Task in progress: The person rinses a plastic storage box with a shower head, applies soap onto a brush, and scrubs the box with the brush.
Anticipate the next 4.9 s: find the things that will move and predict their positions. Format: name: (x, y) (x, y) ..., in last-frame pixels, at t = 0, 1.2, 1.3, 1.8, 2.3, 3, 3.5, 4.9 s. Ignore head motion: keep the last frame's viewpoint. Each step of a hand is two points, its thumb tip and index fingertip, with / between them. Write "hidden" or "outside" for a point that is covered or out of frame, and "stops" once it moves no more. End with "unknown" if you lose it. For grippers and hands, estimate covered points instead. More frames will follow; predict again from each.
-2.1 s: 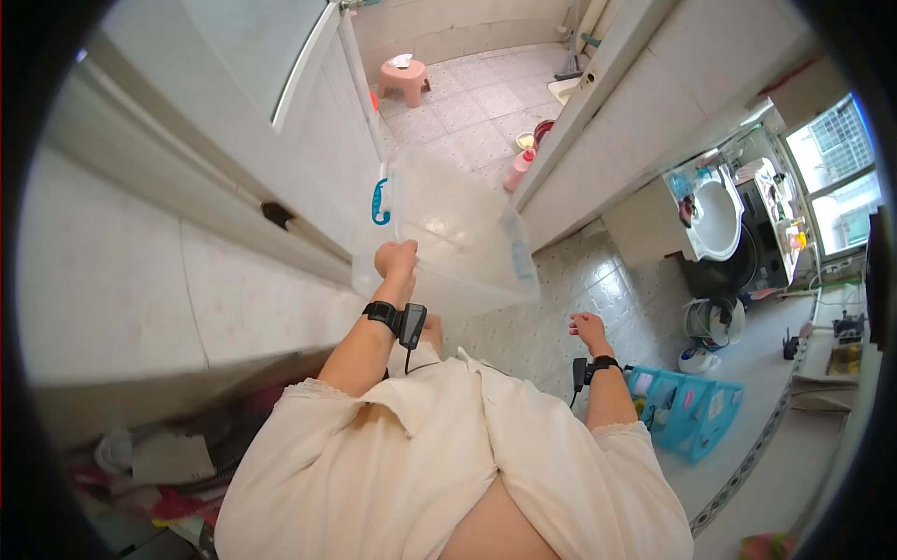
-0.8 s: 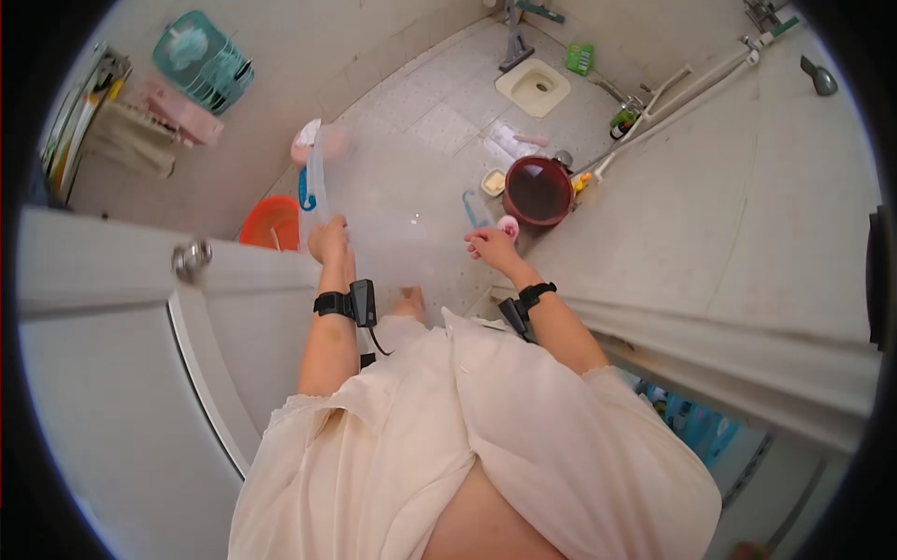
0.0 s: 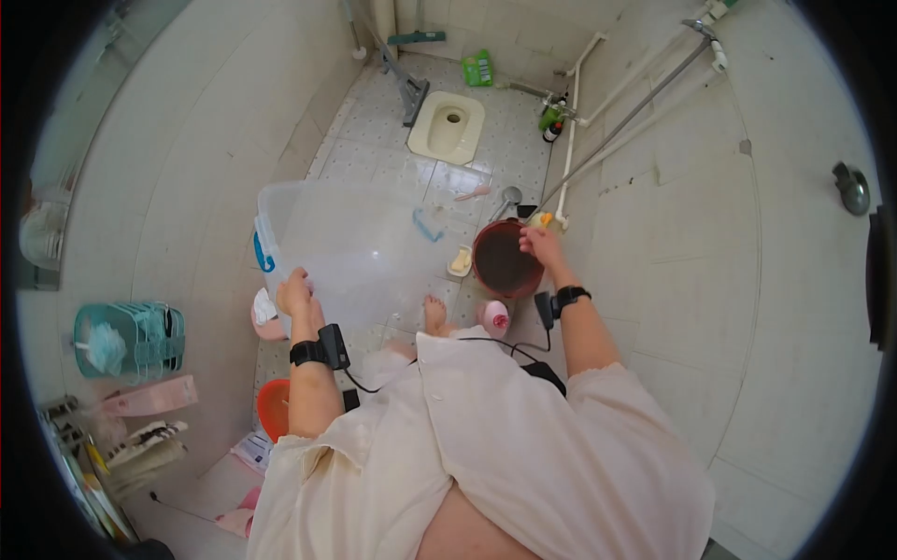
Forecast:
clear plastic storage box with blue handles: (357, 252) (419, 94) (428, 87) (454, 83) (442, 105) stops
chrome shower head with hose: (510, 197) (510, 197) (510, 197) (510, 197) (510, 197) (493, 122) (486, 159) (412, 141)
left hand: (301, 267)/(300, 275) (385, 88)/(380, 90) (399, 82)/(393, 84) (430, 91)/(425, 92) (401, 117)/(395, 126) (479, 103)/(478, 132) (482, 97)/(490, 105) (432, 87)/(431, 89)
right hand: (529, 231)/(520, 231) (577, 153)/(577, 157) (592, 141)/(602, 148) (604, 117)/(616, 129) (527, 133)/(522, 140) outside/(595, 8) outside/(741, 15) (448, 66)/(452, 75)

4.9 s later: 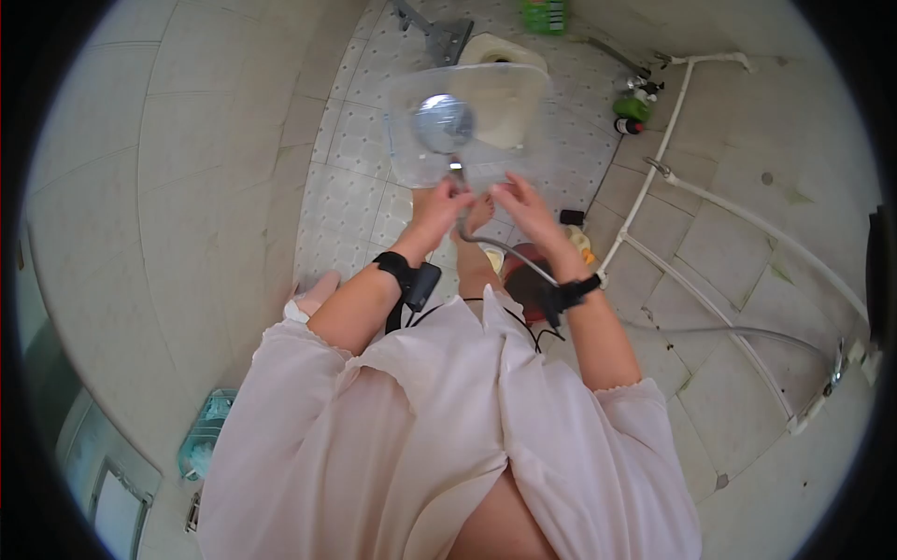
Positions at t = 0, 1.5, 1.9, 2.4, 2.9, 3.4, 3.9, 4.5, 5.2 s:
clear plastic storage box with blue handles: (474, 123) (474, 107) (461, 115) (436, 121) (458, 128) (467, 102) stops
chrome shower head with hose: (444, 129) (558, 181) (544, 167) (538, 182) (524, 153) (537, 175) (547, 198) (628, 248) (544, 198)
left hand: (468, 197)/(466, 192) (435, 135)/(429, 141) (444, 129)/(438, 139) (441, 132)/(435, 141) (490, 150)/(486, 156) (518, 113)/(512, 121) (514, 111)/(507, 118) (515, 116)/(509, 122) (513, 121)/(504, 127)
right hand: (498, 188)/(503, 182) (508, 171)/(515, 169) (539, 192)/(542, 194) (553, 208)/(559, 213) (555, 182)/(555, 187) (568, 191)/(570, 199) (572, 211)/(576, 214) (621, 226)/(620, 230) (566, 209)/(568, 211)

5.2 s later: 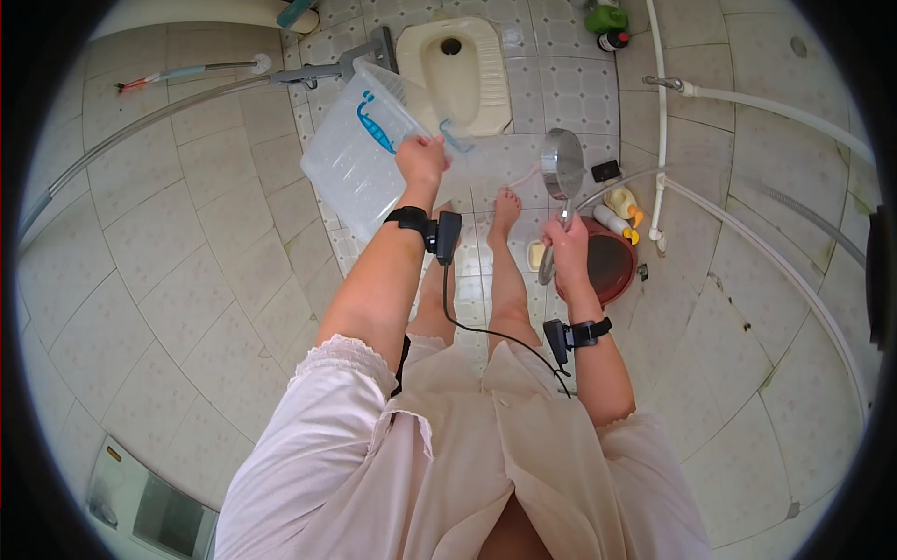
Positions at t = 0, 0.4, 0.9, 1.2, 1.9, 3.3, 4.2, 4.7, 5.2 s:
clear plastic storage box with blue handles: (381, 147) (378, 168) (356, 173) (353, 170) (413, 86) (434, 118) (423, 116) (415, 116) (398, 101)
chrome shower head with hose: (562, 167) (548, 134) (449, 169) (541, 148) (654, 176) (474, 183) (482, 201) (578, 164) (553, 201)
left hand: (441, 137)/(435, 149) (441, 169)/(439, 182) (384, 151)/(376, 160) (381, 152)/(381, 155) (442, 166)/(451, 151) (473, 215)/(471, 211) (460, 219)/(451, 213) (463, 215)/(450, 214) (434, 105)/(434, 116)
right hand: (545, 221)/(550, 220) (523, 187)/(532, 196) (463, 222)/(472, 208) (514, 211)/(525, 208) (590, 208)/(599, 210) (485, 216)/(498, 214) (499, 236)/(507, 232) (535, 199)/(548, 193) (523, 245)/(534, 242)

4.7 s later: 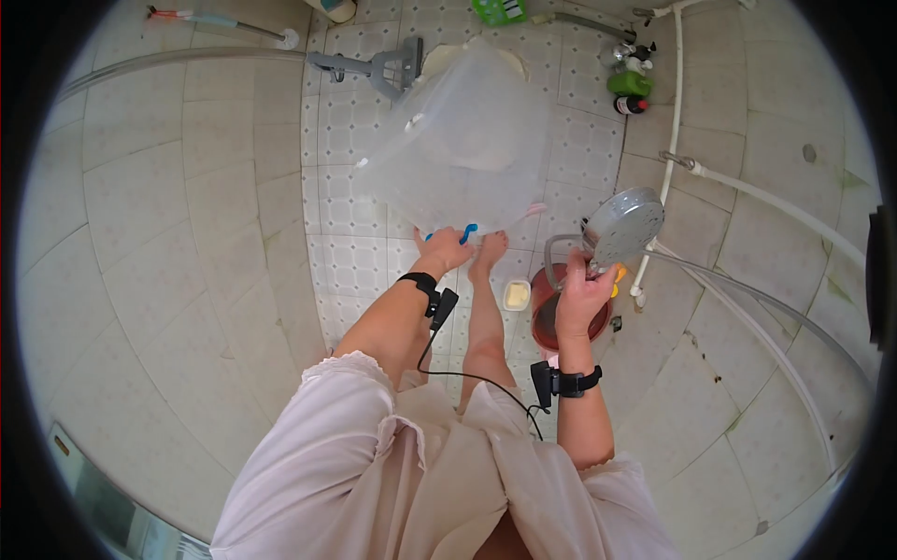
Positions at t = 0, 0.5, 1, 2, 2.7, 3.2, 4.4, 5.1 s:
clear plastic storage box with blue handles: (455, 140) (464, 118) (506, 205) (388, 202) (408, 186) (406, 190) (399, 194) (399, 194)
chrome shower head with hose: (622, 228) (588, 255) (628, 251) (547, 265) (618, 306) (630, 325) (723, 350) (700, 283)
left hand: (475, 249)/(459, 246) (499, 139)/(490, 148) (437, 180)/(429, 187) (386, 207)/(386, 217) (414, 146)/(421, 152) (403, 176)/(403, 184) (291, 215)/(303, 202) (289, 242)/(289, 216)
right hand: (578, 252)/(588, 248) (555, 292)/(564, 290) (581, 282)/(585, 285) (536, 316)/(543, 308) (587, 330)/(591, 338) (592, 343)/(596, 348) (670, 368)/(672, 373) (671, 329)/(676, 330)

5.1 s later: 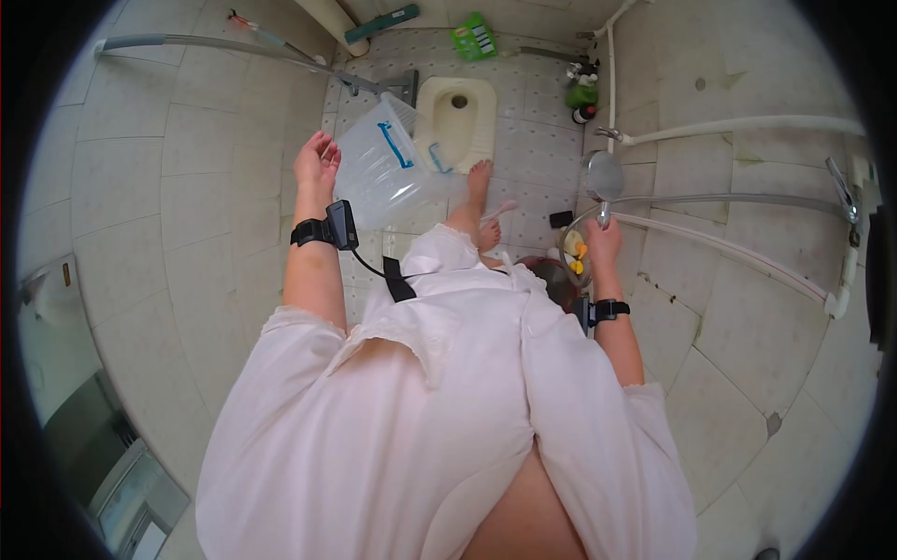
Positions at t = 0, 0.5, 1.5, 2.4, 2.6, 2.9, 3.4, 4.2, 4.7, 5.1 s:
clear plastic storage box with blue handles: (390, 165) (390, 165) (371, 163) (380, 163) stops
chrome shower head with hose: (603, 178) (592, 131) (471, 132) (266, 272) (271, 269) (313, 187) (331, 250) (253, 293) (236, 261) (297, 196)
left hand: (320, 139)/(322, 130) (346, 128)/(347, 123) (403, 153)/(397, 143) (268, 304)/(271, 298) (270, 306)/(273, 300) (263, 300)/(269, 294) (272, 260)/(278, 255) (256, 282)/(265, 275) (258, 259)/(266, 245) (285, 208)/(302, 192)
right hand: (589, 220)/(597, 224) (580, 181)/(586, 183) (476, 183)/(489, 178) (289, 273)/(284, 264) (293, 273)/(288, 263) (336, 213)/(341, 207) (350, 273)/(354, 265) (274, 296)/(272, 287) (263, 272)/(263, 262) (330, 242)/(339, 229)

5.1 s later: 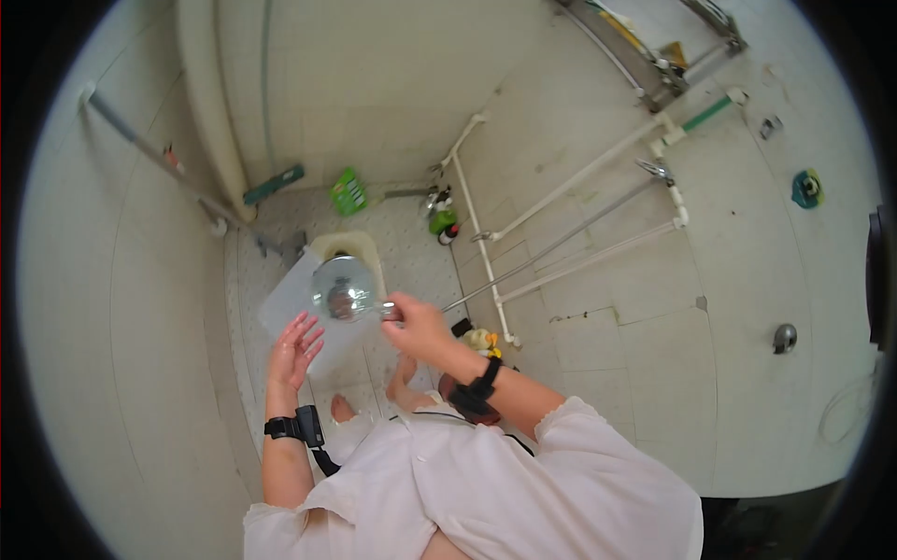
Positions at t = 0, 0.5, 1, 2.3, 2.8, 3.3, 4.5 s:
chrome shower head with hose: (348, 291) (622, 198) (787, 85) hidden hidden hidden hidden
chrome faucet lever: (652, 169) (652, 169) (652, 169) (652, 169) (642, 168) hidden (700, 226)
left hand: (297, 325)/(303, 314) (335, 282)/(339, 274) (324, 281)/(329, 275) (314, 293)/(317, 289) (315, 303)/(316, 299) (325, 299)/(328, 297) (528, 442)/(530, 442)
right hand: (389, 321)/(392, 311) (631, 229)/(639, 233) (778, 95)/(784, 90) (766, 112)/(772, 114) (644, 175)/(649, 157) (635, 185)/(639, 165) outside

